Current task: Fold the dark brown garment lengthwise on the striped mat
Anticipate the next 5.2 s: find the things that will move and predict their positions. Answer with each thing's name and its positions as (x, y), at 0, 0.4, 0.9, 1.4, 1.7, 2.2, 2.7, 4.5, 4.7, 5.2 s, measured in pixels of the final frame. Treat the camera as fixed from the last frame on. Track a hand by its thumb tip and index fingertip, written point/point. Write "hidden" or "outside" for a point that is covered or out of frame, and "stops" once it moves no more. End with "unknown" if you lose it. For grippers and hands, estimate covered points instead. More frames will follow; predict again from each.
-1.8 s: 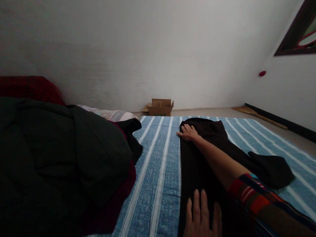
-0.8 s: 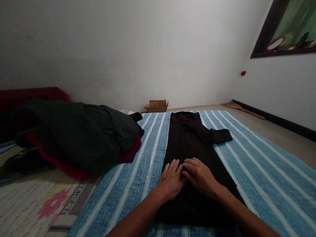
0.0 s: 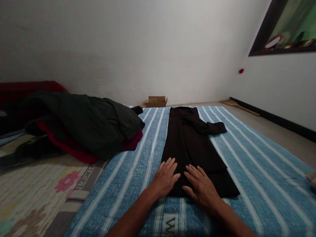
left hand: (178, 174)/(178, 164) (164, 173)/(165, 165) (165, 175)/(160, 169) (164, 177)/(159, 169) (163, 178)/(159, 169) (163, 178)/(160, 170) (163, 180)/(158, 171) (164, 190)/(167, 178) (165, 191)/(167, 179) (163, 186)/(166, 175)
right hand: (185, 188)/(183, 174) (189, 194)/(185, 181) (192, 193)/(186, 185) (191, 192)/(186, 183) (190, 190)/(185, 185) (191, 191)/(186, 190) (196, 194)/(188, 191) unknown

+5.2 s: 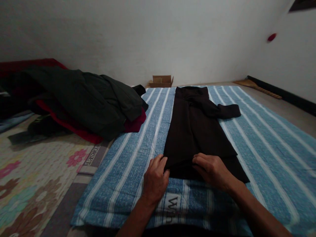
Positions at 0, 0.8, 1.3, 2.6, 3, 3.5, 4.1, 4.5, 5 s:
left hand: (165, 168)/(168, 157) (165, 169)/(176, 159) (162, 170)/(177, 162) (170, 181)/(176, 162) (167, 181)/(175, 164) (167, 181)/(174, 164) (170, 173)/(175, 157) (177, 162)/(178, 149) (178, 166)/(179, 149)
right hand: (195, 165)/(194, 168) (199, 178)/(190, 176) (193, 180)/(190, 181) (191, 178)/(190, 177) (191, 176)/(190, 175) (195, 176)/(190, 173) stops

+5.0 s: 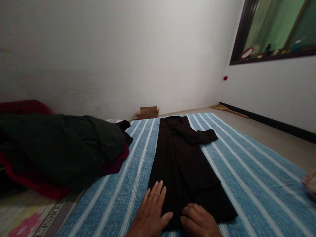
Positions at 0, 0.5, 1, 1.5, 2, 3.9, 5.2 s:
dark brown garment: (181, 154) (181, 154) (181, 154) (181, 154) (181, 154) (180, 148) (176, 148)
left hand: (168, 214)/(168, 189) (169, 216)/(168, 191) (170, 217)/(168, 191) (170, 217)/(169, 191) (169, 216)/(169, 191) (165, 132)/(167, 129) (170, 134)/(169, 130)
right hand: (186, 223)/(181, 222) (187, 224)/(182, 224) (187, 225)/(181, 224) (187, 227)/(181, 223) (186, 224)/(182, 223) (177, 157)/(176, 161) (174, 137)/(173, 137)

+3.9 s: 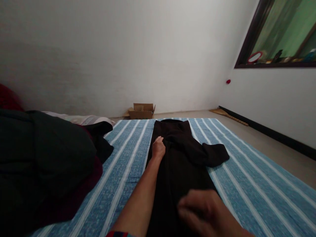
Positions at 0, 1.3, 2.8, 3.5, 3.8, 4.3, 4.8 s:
left hand: (161, 142)/(164, 138) (168, 145)/(166, 140) (170, 147)/(166, 140) (171, 147)/(167, 143) (173, 152)/(169, 148) (168, 148)/(168, 146) (166, 147)/(167, 148)
right hand: (182, 209)/(178, 213) (173, 150)/(171, 150) (172, 147)/(171, 147) (176, 146)/(174, 141) (175, 146)/(174, 139) (174, 144)/(173, 142) (171, 149)/(169, 150)

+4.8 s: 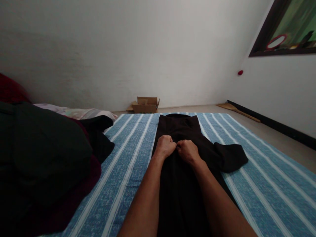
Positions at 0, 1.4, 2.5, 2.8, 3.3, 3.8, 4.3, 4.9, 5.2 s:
left hand: (172, 145)/(174, 146) (176, 145)/(177, 145) (176, 145)/(177, 143) (177, 146)/(177, 144) (177, 148)/(178, 139) (176, 147)/(179, 141) (181, 154)/(178, 137) (172, 147)/(175, 141) (172, 146)/(177, 143)
right hand: (178, 148)/(176, 148) (180, 149)/(179, 151) (185, 143)/(184, 142) (185, 142)/(184, 143) (183, 141)/(181, 141) (182, 143)/(180, 143) (182, 148)/(179, 141) (181, 148)/(178, 145) (181, 149)/(178, 147)

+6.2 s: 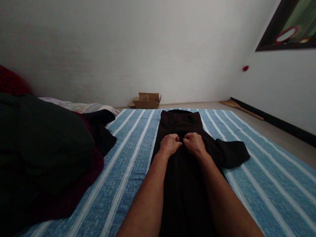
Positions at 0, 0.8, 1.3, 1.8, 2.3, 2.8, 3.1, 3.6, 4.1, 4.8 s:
left hand: (180, 144)/(179, 143) (179, 145)/(181, 137) (179, 150)/(179, 133) (173, 144)/(175, 138) (173, 144)/(175, 138) (174, 144)/(175, 138) (175, 142)/(174, 137) (177, 144)/(176, 137) (177, 145)/(177, 139) (178, 144)/(178, 136)
right hand: (185, 140)/(183, 141) (184, 143)/(181, 143) (185, 142)/(180, 139) (182, 142)/(178, 135) (180, 144)/(175, 142) (183, 148)/(177, 150) (181, 150)/(177, 152) (185, 146)/(180, 144) (199, 128)/(199, 129) (203, 135)/(203, 133)

